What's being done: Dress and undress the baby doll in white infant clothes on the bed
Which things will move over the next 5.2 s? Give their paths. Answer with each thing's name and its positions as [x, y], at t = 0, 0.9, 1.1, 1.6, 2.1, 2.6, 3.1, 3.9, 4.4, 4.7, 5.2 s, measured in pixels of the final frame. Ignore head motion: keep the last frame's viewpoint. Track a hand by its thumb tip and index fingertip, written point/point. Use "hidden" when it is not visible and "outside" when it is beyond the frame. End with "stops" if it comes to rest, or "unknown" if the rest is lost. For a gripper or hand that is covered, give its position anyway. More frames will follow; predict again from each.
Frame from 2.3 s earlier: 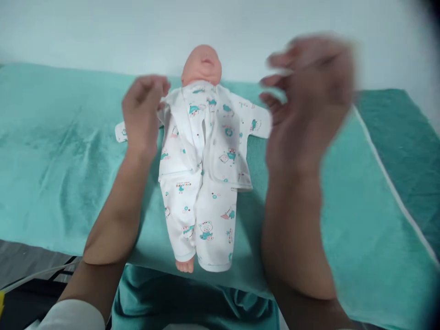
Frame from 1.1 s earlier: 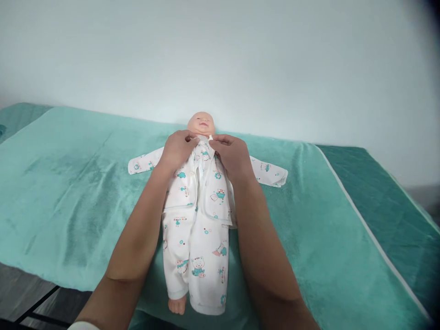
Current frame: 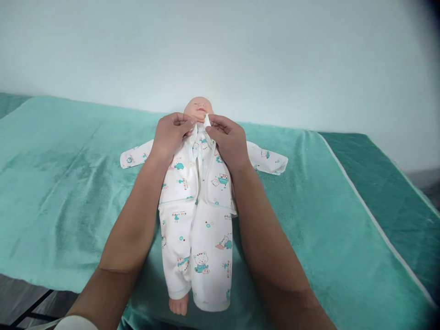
left hand: [195, 122]/[193, 125] [199, 131]/[203, 123] [194, 133]/[202, 125] [195, 142]/[196, 146] [195, 143]/[195, 143] [201, 146]/[200, 147] [203, 149]/[201, 144] [198, 157]/[198, 144] [195, 158]/[194, 146] [193, 164]/[196, 162] [197, 172]/[194, 177]
right hand: [205, 125]/[204, 119] [199, 142]/[198, 127] [199, 139]/[198, 127] [208, 155]/[207, 155] [209, 147]/[211, 149] [204, 150]/[205, 146] [198, 158]/[202, 152] [196, 162]/[195, 141] [194, 165]/[193, 142] [204, 176]/[204, 164] [206, 175]/[217, 187]

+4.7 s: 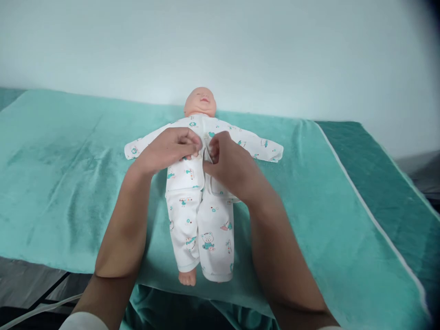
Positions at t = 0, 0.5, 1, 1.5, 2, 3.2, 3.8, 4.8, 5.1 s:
left hand: [198, 151]/[200, 149] [202, 158]/[199, 163] [208, 157]/[204, 158] [209, 158]/[202, 158] [211, 160]/[203, 159] [204, 172]/[205, 172] [189, 150]/[187, 152] [123, 155]/[121, 139] [120, 150]/[116, 134]
right hand: [208, 163]/[208, 151] [210, 161]/[221, 171] [206, 154]/[213, 170] [210, 151]/[211, 168] [199, 165]/[211, 159] [213, 150]/[220, 153] [215, 171]/[211, 185] [270, 157]/[271, 148] [278, 156]/[275, 149]

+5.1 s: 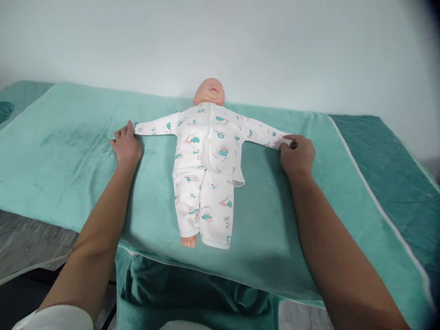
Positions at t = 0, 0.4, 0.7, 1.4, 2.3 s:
left hand: [134, 136]/[131, 121] [137, 149]/[133, 134] [170, 218]/[174, 202] [187, 236]/[186, 219] [176, 236]/[173, 240]
right hand: [284, 147]/[282, 140] [267, 158]/[269, 146] [209, 245]/[209, 229] [194, 228]/[191, 228] [189, 237]/[184, 240]

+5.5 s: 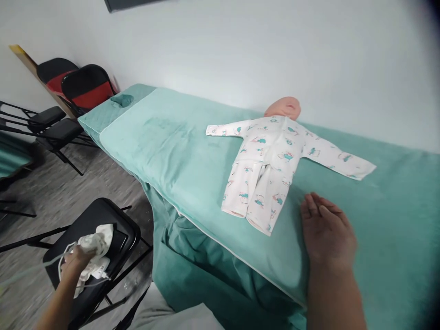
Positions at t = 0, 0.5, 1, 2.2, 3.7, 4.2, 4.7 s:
crumpled cream infant garment: [93, 252] [110, 210] [208, 149] hidden [394, 215] stops
left hand: [95, 247]/[85, 248] [114, 218]/[104, 213] [198, 161]/[186, 135] unknown
right hand: [317, 208]/[324, 205] [311, 222]/[302, 209] [245, 206]/[245, 164] unknown

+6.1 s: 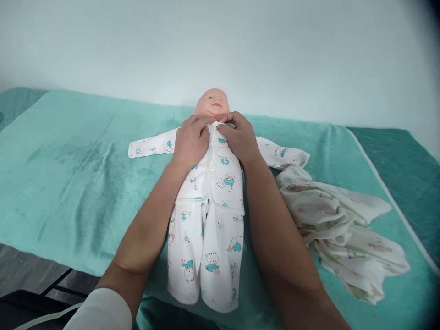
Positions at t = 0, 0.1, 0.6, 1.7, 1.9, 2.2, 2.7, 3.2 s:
left hand: [203, 128]/[217, 123] [204, 128]/[217, 123] [206, 128]/[218, 124] [207, 127]/[219, 126] [206, 127]/[219, 124] [206, 127]/[221, 124] [209, 128]/[227, 127] [210, 126]/[221, 123]
right hand: [220, 128]/[221, 124] [221, 127]/[222, 123] [220, 122]/[225, 119] [215, 127]/[220, 119] [216, 123]/[219, 121] [220, 117]/[220, 118] [222, 117]/[221, 117] [216, 125]/[220, 118]

